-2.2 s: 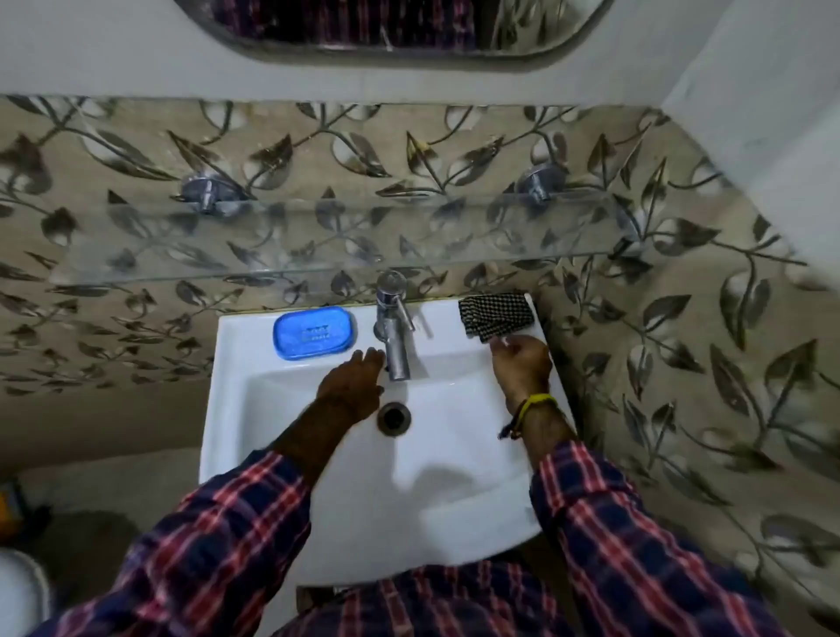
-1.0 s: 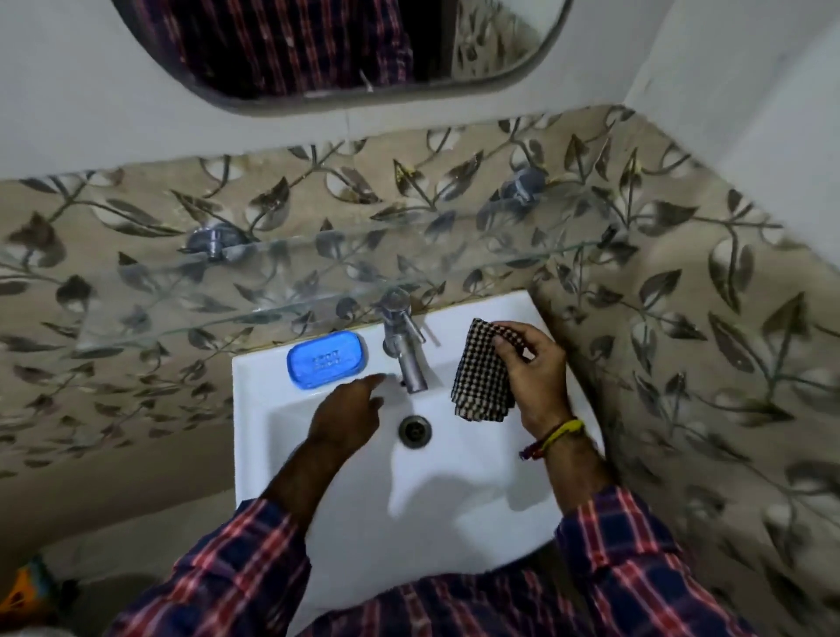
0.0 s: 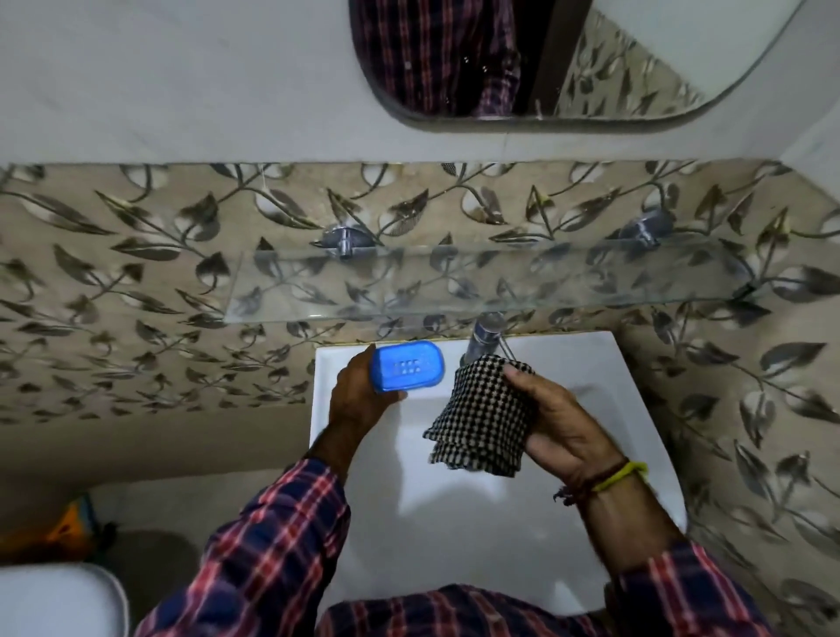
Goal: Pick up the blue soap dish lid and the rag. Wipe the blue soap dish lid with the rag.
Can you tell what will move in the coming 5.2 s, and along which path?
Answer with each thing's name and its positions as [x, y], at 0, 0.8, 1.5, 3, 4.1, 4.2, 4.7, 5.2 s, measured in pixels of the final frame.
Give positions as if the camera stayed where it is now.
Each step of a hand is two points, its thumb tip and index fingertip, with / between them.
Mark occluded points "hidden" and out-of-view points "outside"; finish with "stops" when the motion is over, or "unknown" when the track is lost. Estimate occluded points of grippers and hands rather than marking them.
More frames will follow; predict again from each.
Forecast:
blue plastic soap dish lid: [407, 366] [404, 353] [417, 389] [465, 405] [484, 421] [485, 423] [485, 421] [488, 408]
black and white checkered rag: [483, 415] [517, 403] [579, 399] [560, 424] [563, 456] [566, 459] [556, 459] [550, 471]
left hand: [408, 397]/[387, 357] [413, 382]/[381, 337] [422, 423]/[385, 365] [462, 360]/[483, 338] [494, 378]/[520, 353] [495, 381]/[519, 355] [502, 374]/[512, 350] [495, 359]/[516, 341]
right hand: [499, 377]/[480, 373] [506, 377]/[508, 367] [590, 362]/[561, 360] [511, 390]/[523, 366] [522, 394]/[508, 382] [521, 399]/[507, 386] [511, 406]/[500, 396] [500, 432]/[490, 420]

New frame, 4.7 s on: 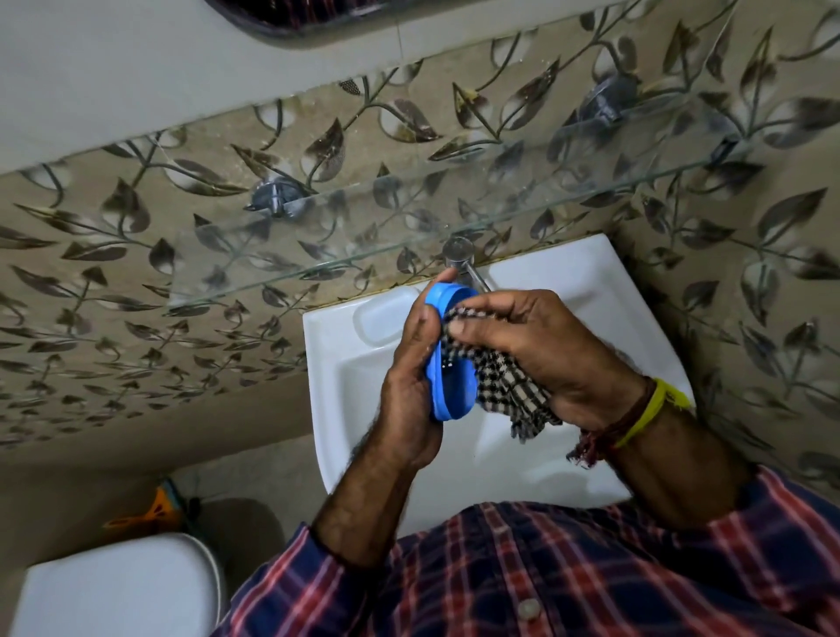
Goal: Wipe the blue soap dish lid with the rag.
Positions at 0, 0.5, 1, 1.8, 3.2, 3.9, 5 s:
blue plastic soap dish lid: [449, 352] [452, 339] [449, 338] [441, 332] [456, 346] [474, 348] [467, 353]
black and white checkered rag: [504, 376] [500, 389] [492, 395] [545, 369] [544, 340] [522, 309] [504, 309]
left hand: [437, 300]/[455, 273] [432, 287]/[458, 264] [428, 286]/[457, 268] [418, 277]/[453, 266] [432, 296]/[454, 283] [454, 294]/[478, 282] [433, 300]/[475, 290]
right hand: [454, 331]/[444, 324] [448, 360]/[438, 350] [446, 394]/[434, 374] [487, 386]/[464, 377] [481, 344]/[481, 325] [474, 299]/[498, 283] [461, 309]/[467, 277]

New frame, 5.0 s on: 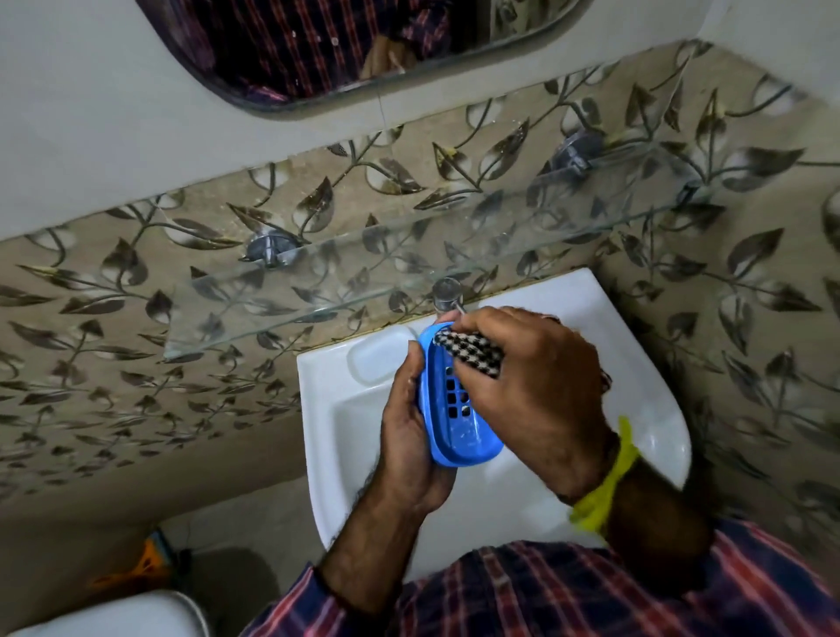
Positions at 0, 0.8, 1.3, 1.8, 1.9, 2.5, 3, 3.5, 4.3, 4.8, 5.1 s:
blue plastic soap dish lid: [457, 395] [454, 398] [452, 393] [441, 381] [449, 383] [449, 365] [449, 363] [446, 370] [459, 379] [456, 377] [463, 386]
black and white checkered rag: [488, 353] [480, 392] [477, 408] [479, 427] [480, 410] [506, 413] [488, 391] [483, 377] [487, 339] [482, 335] [489, 343]
left hand: [422, 345]/[462, 333] [423, 351]/[460, 332] [417, 351]/[456, 330] [407, 343]/[442, 320] [411, 343]/[445, 323] [410, 322]/[455, 307] [413, 316]/[453, 301] [408, 324]/[447, 304] [428, 326]/[460, 307] [423, 330]/[461, 305] [429, 334]/[468, 313]
right hand: [447, 354]/[451, 324] [452, 386]/[441, 355] [457, 409]/[439, 382] [460, 428]/[438, 407] [467, 426]/[444, 399] [482, 423]/[461, 406] [466, 405]/[456, 375] [460, 390]/[450, 360] [457, 338]/[456, 309] [462, 343]/[470, 312] [464, 341]/[473, 316]

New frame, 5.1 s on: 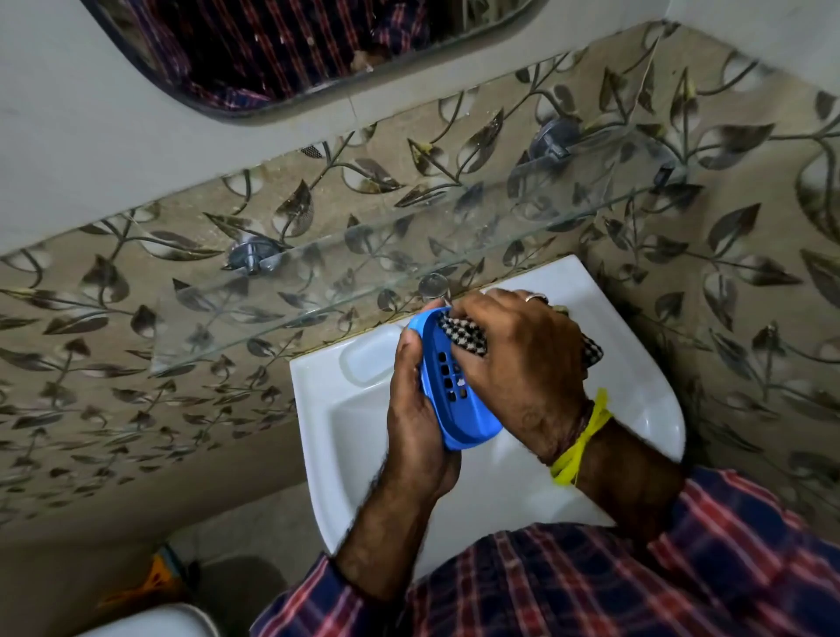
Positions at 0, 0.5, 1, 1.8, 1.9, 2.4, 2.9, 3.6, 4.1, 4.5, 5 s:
blue plastic soap dish lid: [451, 381] [441, 369] [427, 353] [430, 350] [427, 351] [438, 351] [424, 346] [431, 352] [445, 359] [439, 363] [428, 354]
black and white checkered rag: [474, 336] [468, 348] [472, 365] [476, 389] [521, 355] [540, 377] [511, 359] [494, 335] [473, 314] [458, 322] [491, 317]
left hand: [415, 331]/[452, 308] [401, 320]/[438, 298] [390, 304]/[430, 280] [394, 304]/[431, 286] [393, 305]/[433, 286] [402, 303]/[431, 282] [386, 305]/[419, 284] [398, 301]/[425, 290] [411, 309]/[440, 292] [408, 313]/[435, 294] [430, 334]/[431, 318]
right hand: [449, 336]/[456, 310] [451, 352]/[442, 321] [451, 369]/[437, 340] [466, 397]/[423, 394] [464, 396]/[420, 397] [474, 387]/[454, 375] [465, 374]/[453, 359] [446, 341]/[447, 320] [444, 313]/[460, 298] [440, 324]/[433, 301] [484, 311]/[463, 276]

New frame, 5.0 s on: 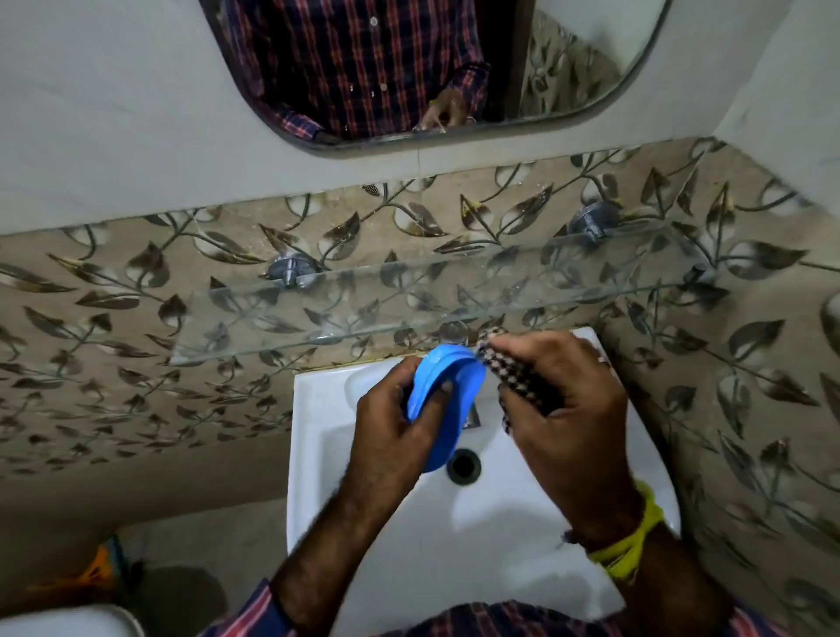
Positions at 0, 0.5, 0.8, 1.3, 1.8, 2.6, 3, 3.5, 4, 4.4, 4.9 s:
blue plastic soap dish lid: [445, 401] [441, 408] [439, 414] [430, 433] [429, 435] [443, 425] [434, 439] [429, 439] [414, 448] [400, 438] [417, 442]
black and white checkered rag: [514, 378] [472, 393] [471, 401] [455, 420] [486, 424] [483, 409] [471, 423] [488, 428] [451, 440] [455, 437] [470, 420]
left hand: [451, 381]/[454, 366] [430, 400]/[430, 411] [433, 405]/[428, 414] [424, 412]/[419, 420] [426, 411]/[416, 424] [462, 421]/[449, 409] [442, 424]/[436, 421] [441, 424]/[431, 417] [423, 432]/[414, 428] [412, 422]/[401, 412] [444, 433]/[419, 416]
right hand: [509, 371]/[495, 334] [492, 396]/[449, 359] [495, 406]/[447, 365] [482, 417]/[433, 379] [486, 414]/[456, 378] [484, 403]/[462, 361] [470, 415]/[441, 382] [487, 428]/[460, 397] [456, 424]/[424, 399] [460, 417]/[434, 394] [469, 413]/[443, 381]

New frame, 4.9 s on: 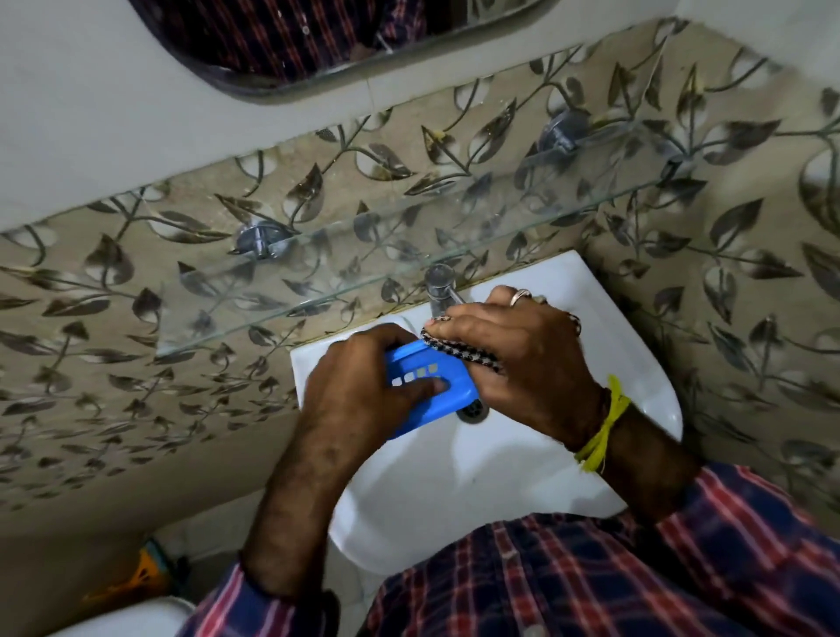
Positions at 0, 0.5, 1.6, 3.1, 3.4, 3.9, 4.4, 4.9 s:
blue plastic soap dish lid: [423, 384] [418, 378] [422, 384] [391, 331] [368, 317] [399, 335] [422, 358] [411, 356]
black and white checkered rag: [470, 352] [459, 345] [480, 351] [497, 379] [476, 397] [459, 372] [426, 345] [462, 390]
left hand: [447, 370]/[420, 358] [438, 360]/[417, 368] [445, 341]/[430, 335] [288, 308]/[393, 262] [283, 298]/[364, 260] [341, 284]/[408, 276] [381, 298]/[440, 298] [348, 303]/[415, 314]
right hand: [469, 346]/[437, 318] [451, 337]/[422, 307] [447, 334]/[442, 299] [460, 341]/[451, 332] [441, 357]/[434, 351] [452, 374]/[426, 360] [427, 343]/[393, 328] [434, 437]/[428, 365]

